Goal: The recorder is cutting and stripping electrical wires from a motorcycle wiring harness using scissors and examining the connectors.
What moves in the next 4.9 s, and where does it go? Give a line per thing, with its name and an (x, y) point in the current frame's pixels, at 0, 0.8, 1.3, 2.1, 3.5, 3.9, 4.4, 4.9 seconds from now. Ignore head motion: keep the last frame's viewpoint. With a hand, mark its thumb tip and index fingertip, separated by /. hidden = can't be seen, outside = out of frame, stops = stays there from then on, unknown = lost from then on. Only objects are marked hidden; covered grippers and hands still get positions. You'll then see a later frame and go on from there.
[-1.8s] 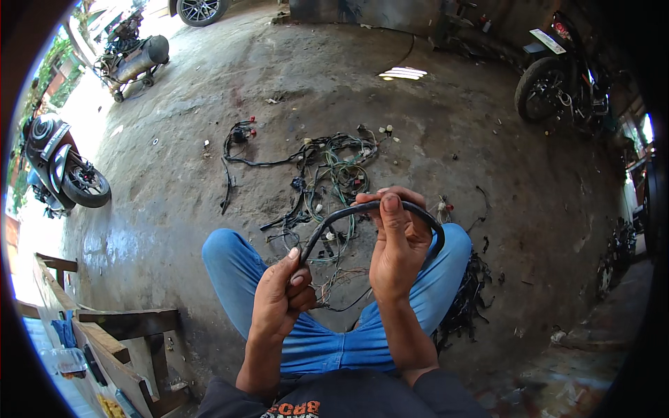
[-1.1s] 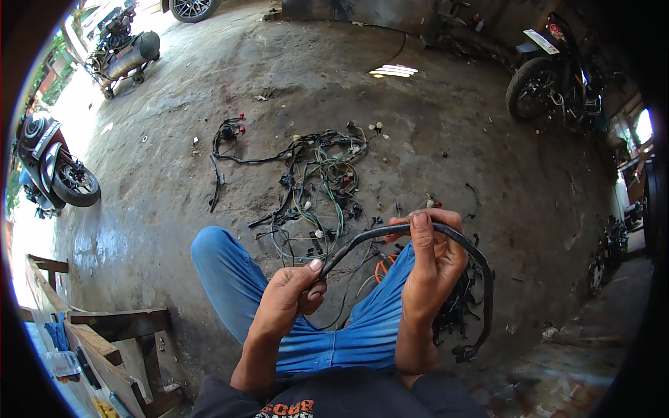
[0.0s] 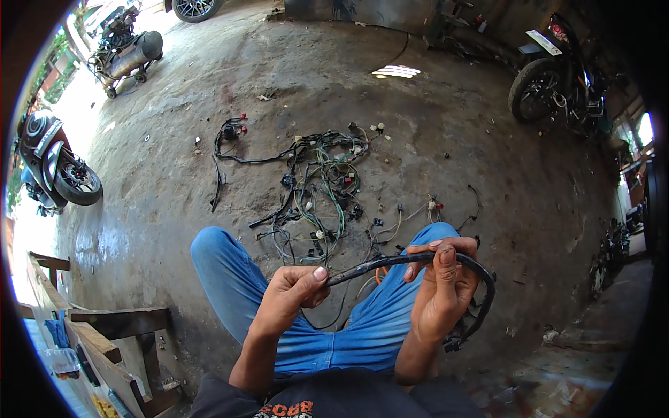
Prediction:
black sleeved wiring harness cable with connectors: (460, 258) (460, 247) (463, 248) (465, 247) (460, 255) (463, 256) (474, 259) (478, 258)
left hand: (321, 268)/(312, 299) (319, 264)/(337, 297) (328, 275)/(344, 303) (332, 275)/(348, 305) (323, 277)/(336, 311) (326, 274)/(334, 308) (364, 286)/(349, 300) (367, 302)/(353, 299)
right hand: (449, 251)/(440, 246) (454, 241)/(448, 229) (456, 236)/(458, 216) (451, 228)/(457, 212) (450, 244)/(445, 229) (451, 246)/(444, 232) (462, 246)/(455, 232) (469, 245)/(461, 232)

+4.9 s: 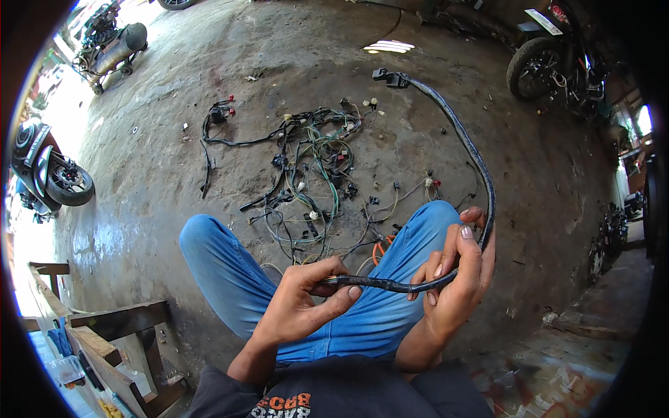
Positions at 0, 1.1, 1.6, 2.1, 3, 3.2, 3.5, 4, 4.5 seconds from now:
black sleeved wiring harness cable with connectors: (482, 243) (464, 256) (457, 263) (457, 259) (464, 265) stops
left hand: (361, 292)/(347, 288) (372, 306)/(364, 293) (371, 314)/(366, 299) (370, 312)/(364, 297) (354, 294)/(349, 293) (356, 296)/(349, 294) (355, 296)/(348, 293) (355, 299)/(345, 289) (361, 305)/(349, 290)
right hand: (471, 229)/(463, 214) (496, 239)/(485, 222) (501, 238)/(486, 222) (502, 237)/(483, 222) (511, 258)/(482, 234) (512, 257)/(482, 232) (508, 252)/(476, 228) (505, 239)/(476, 221) (502, 224)/(477, 218)

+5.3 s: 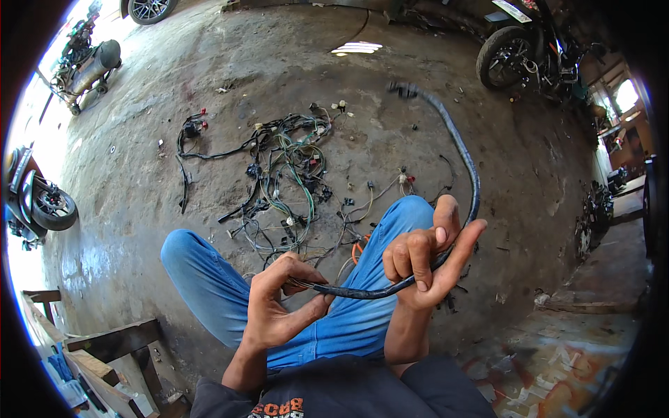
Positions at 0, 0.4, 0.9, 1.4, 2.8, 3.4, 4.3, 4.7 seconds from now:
black sleeved wiring harness cable with connectors: (447, 253) (465, 224) (417, 230) (373, 236) (314, 238) (294, 252) (330, 260) (329, 269)
left hand: (329, 301)/(316, 283) (316, 290)/(302, 272) (299, 280)/(294, 267) (308, 271)/(306, 261) (214, 199)/(247, 163) (213, 220)/(240, 193) (306, 250)/(300, 237) (315, 257)/(304, 250)
right hand: (481, 219)/(442, 234) (482, 232)/(423, 237) (422, 249)/(371, 242) (346, 263)/(326, 261) (309, 306)/(307, 290) (318, 299)/(315, 287) (319, 293)/(325, 259) (340, 295)/(327, 279)

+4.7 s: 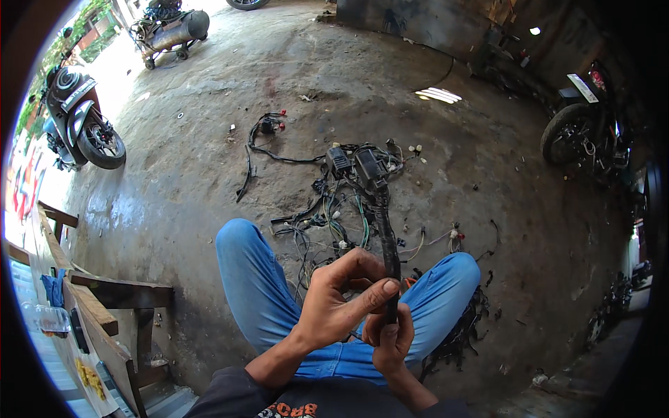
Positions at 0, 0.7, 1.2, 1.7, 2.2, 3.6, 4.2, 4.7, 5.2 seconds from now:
black sleeved wiring harness cable with connectors: (392, 301) (360, 303) (360, 308) (352, 301) (348, 295) (373, 303) (375, 300) (375, 299) (332, 286)
left hand: (388, 288)/(378, 279) (313, 245)/(334, 255) (290, 223)/(317, 238) (263, 217)/(292, 230) (260, 270)/(285, 276) (302, 330)/(283, 305) (323, 331)/(304, 303) (311, 327)/(295, 300) (187, 273)/(191, 262)
right hand: (392, 327)/(380, 309) (365, 332)/(368, 308) (368, 336)/(365, 310) (368, 327)/(371, 300) (384, 310)/(378, 286) (429, 288)/(432, 281) (446, 283)/(445, 273) (435, 279)/(444, 275) (399, 282)/(417, 281)

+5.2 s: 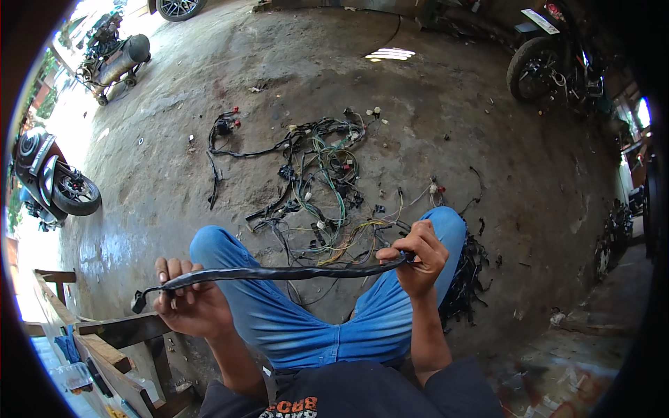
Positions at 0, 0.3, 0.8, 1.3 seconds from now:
left hand: (162, 293)/(164, 282) (149, 288)/(148, 277) (142, 274)/(153, 255) (243, 247)/(263, 242)
right hand: (372, 253)/(392, 248) (370, 251)/(395, 250) (381, 245)/(403, 246) (375, 270)/(392, 255)

